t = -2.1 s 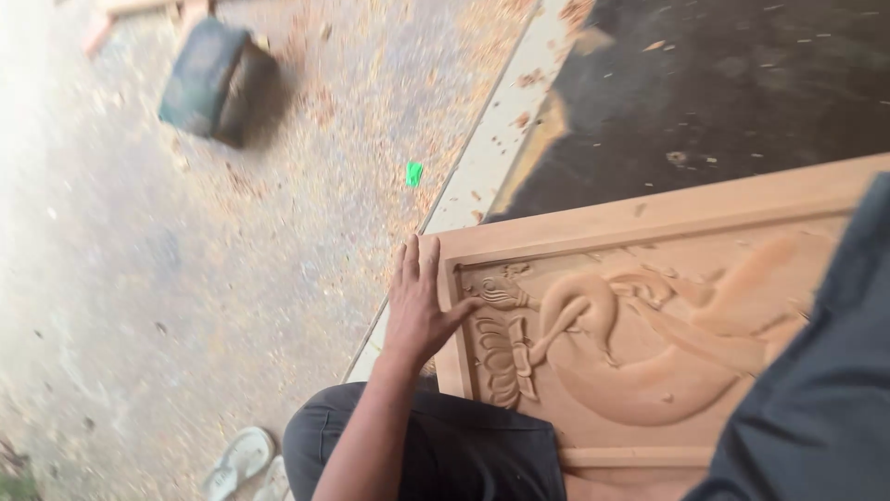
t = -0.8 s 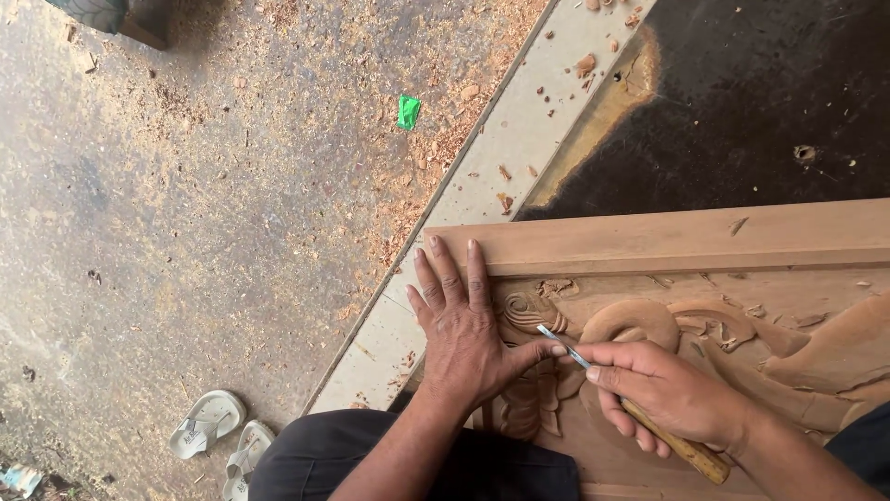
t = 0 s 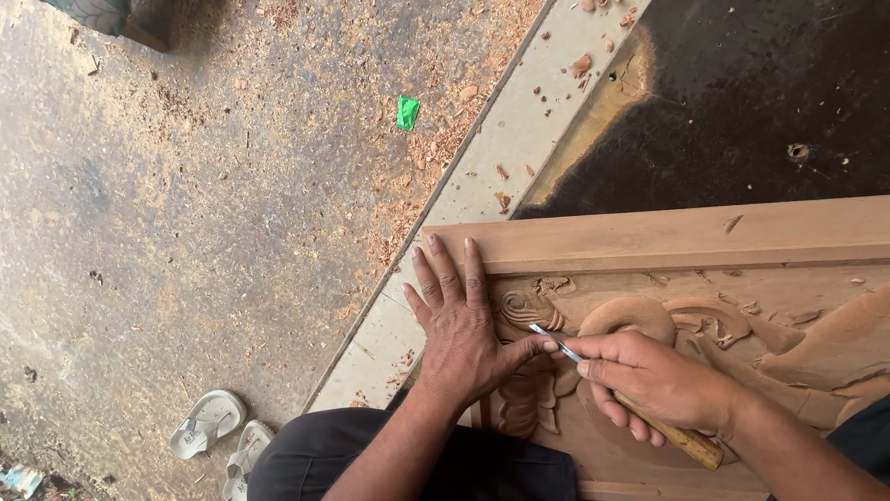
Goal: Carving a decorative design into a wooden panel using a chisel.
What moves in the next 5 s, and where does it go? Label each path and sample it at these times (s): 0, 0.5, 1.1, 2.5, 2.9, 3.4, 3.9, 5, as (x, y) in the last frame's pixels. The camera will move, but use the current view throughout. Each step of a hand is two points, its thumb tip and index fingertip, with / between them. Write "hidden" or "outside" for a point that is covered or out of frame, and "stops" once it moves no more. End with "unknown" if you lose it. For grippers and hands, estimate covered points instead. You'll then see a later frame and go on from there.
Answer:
wood-handled carving chisel: (623, 398) (615, 401) (606, 403) (584, 398) (610, 418) (589, 403) (588, 404) (570, 397)
left hand: (556, 350)/(465, 243) (552, 349)/(467, 242) (546, 350)/(468, 241) (535, 342)/(465, 241) (479, 297)/(448, 230) (544, 351)/(457, 230) (543, 351)/(460, 231) (533, 347)/(462, 231)
right hand: (579, 362)/(550, 342) (573, 367)/(543, 337) (564, 367)/(538, 336) (553, 373)/(541, 342) (590, 383)/(571, 346) (567, 367)/(550, 343) (563, 366)/(545, 345) (541, 372)/(532, 337)

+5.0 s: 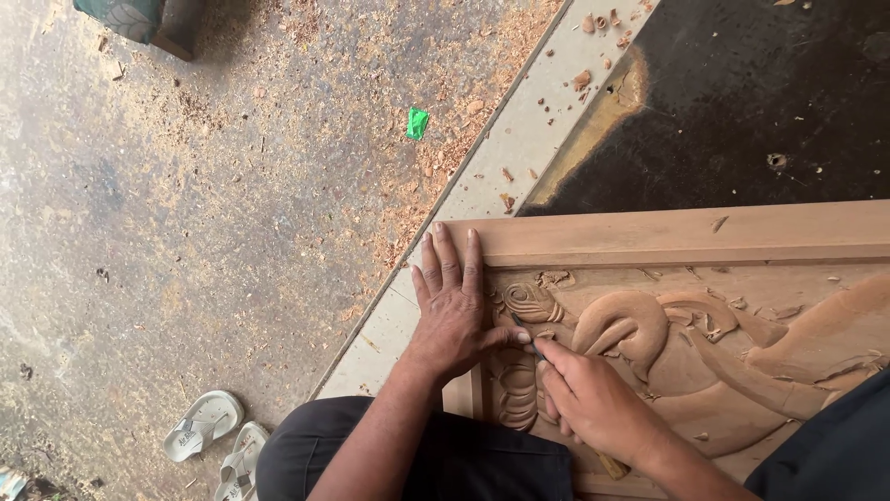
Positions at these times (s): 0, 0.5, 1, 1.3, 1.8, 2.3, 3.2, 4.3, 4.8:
wood-handled carving chisel: (567, 394) (571, 397) (571, 394) (566, 395) (560, 396) (591, 388) (576, 407) (568, 398) (585, 412)
left hand: (533, 346)/(468, 232) (534, 349)/(466, 233) (534, 347)/(467, 233) (531, 345)/(467, 234) (529, 344)/(468, 234) (522, 326)/(464, 231) (527, 354)/(474, 223) (519, 345)/(479, 221) (505, 321)/(476, 224)
right hand: (540, 369)/(531, 337) (554, 370)/(529, 350) (547, 365)/(526, 347) (540, 368)/(525, 350) (533, 369)/(520, 347) (564, 364)/(551, 337) (562, 383)/(549, 352) (549, 378)/(540, 341) (584, 382)/(558, 371)

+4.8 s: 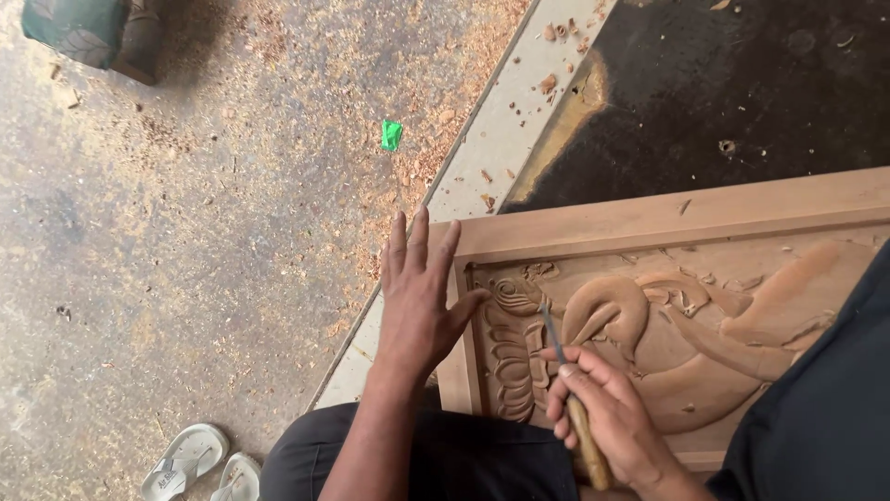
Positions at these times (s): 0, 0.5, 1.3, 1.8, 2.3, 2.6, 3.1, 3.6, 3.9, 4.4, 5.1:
wood-handled carving chisel: (572, 397) (580, 387) (583, 380) (575, 382) (566, 379) (592, 392) (564, 389) (569, 382) (574, 379) (575, 375) (581, 375)
left hand: (488, 315)/(452, 223) (535, 339)/(445, 236) (532, 337)/(446, 236) (525, 336)/(448, 236) (514, 327)/(449, 237) (474, 285)/(462, 253) (499, 307)/(480, 295) (526, 333)/(462, 217) (527, 332)/(463, 217) (524, 330)/(464, 217) (460, 254)/(450, 226)
right hand: (568, 368)/(543, 360) (557, 358)/(537, 345) (550, 353)/(530, 335) (542, 356)/(527, 333) (543, 358)/(524, 338) (587, 360)/(565, 360) (561, 365)/(541, 353) (556, 352)/(534, 345) (553, 353)/(532, 338) (546, 345)/(529, 333) outside

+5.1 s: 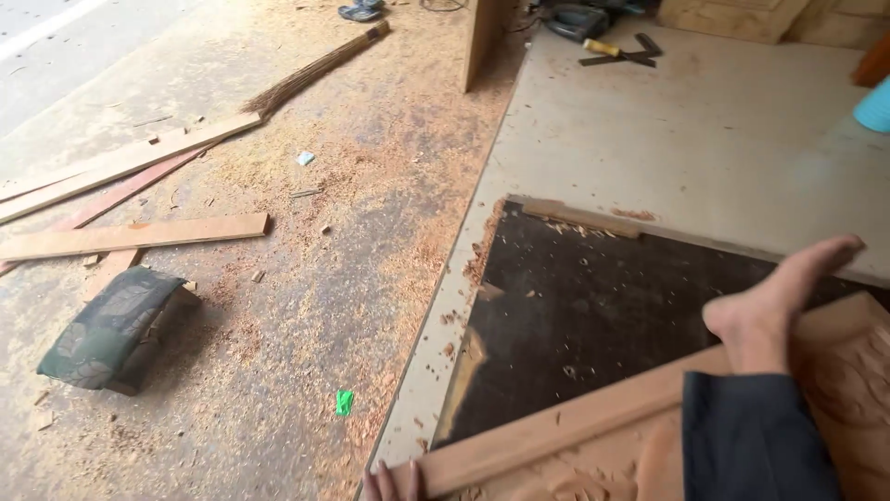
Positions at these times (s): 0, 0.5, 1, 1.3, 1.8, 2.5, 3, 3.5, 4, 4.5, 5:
left hand: (427, 465)/(416, 437) (429, 465)/(408, 413) outside outside outside outside outside stops
right hand: (787, 225)/(797, 239) (585, 449)/(574, 448) outside outside outside outside outside stops

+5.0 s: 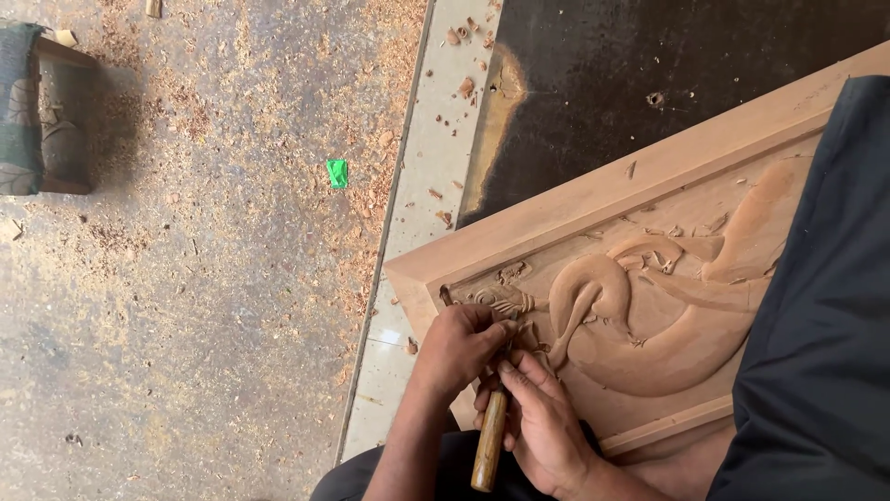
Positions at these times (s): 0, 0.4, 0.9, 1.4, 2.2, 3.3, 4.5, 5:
wood-handled carving chisel: (498, 398) (500, 403) (569, 417) (632, 390) (497, 414) (487, 417) (494, 413) (495, 414)
left hand: (507, 325)/(506, 338) (506, 328)/(506, 338) (495, 328)/(489, 324) (484, 297)/(437, 248) (504, 344)/(504, 346) (500, 346)/(497, 344) (507, 341)/(504, 339) (508, 342)/(504, 344)
right hand: (509, 363)/(489, 367) (510, 367)/(495, 376) (572, 374)/(548, 374) (639, 400)/(607, 372) (501, 383)/(482, 389) (497, 385)/(477, 391) (503, 382)/(484, 386) (505, 380)/(489, 387)

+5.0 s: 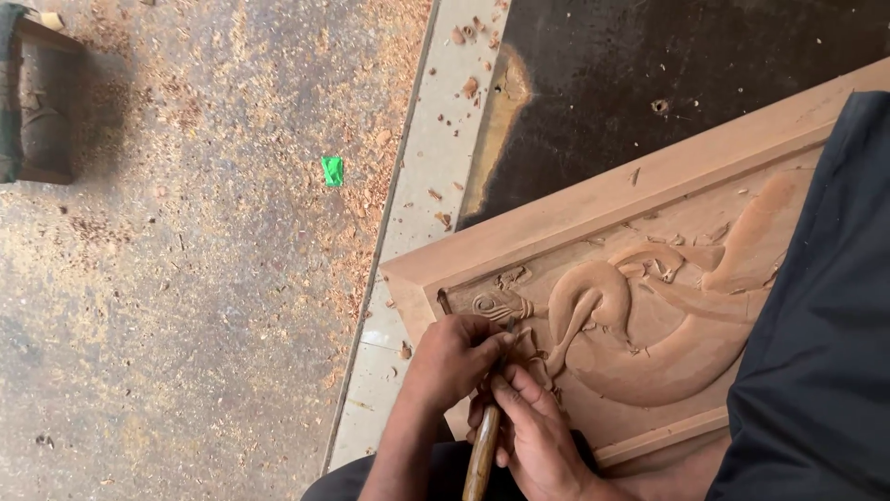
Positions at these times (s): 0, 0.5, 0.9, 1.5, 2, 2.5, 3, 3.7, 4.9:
wood-handled carving chisel: (491, 412) (494, 412) (565, 406) (646, 371) (612, 343) (599, 332) (609, 334) (605, 337) (632, 345)
left hand: (506, 339)/(501, 341) (508, 338)/(501, 346) (522, 349)/(520, 361) (553, 363)/(517, 324) (570, 344)/(580, 335) (543, 333)/(559, 328) (555, 334)/(572, 330) (545, 335)/(561, 328) (573, 365)/(519, 313)
right hand: (502, 377)/(485, 384) (505, 379)/(488, 389) (558, 380)/(539, 388) (640, 354)/(608, 342) (617, 364)/(565, 322) (602, 356)/(549, 321) (615, 360)/(563, 321) (608, 360)/(556, 325) (620, 342)/(603, 328)

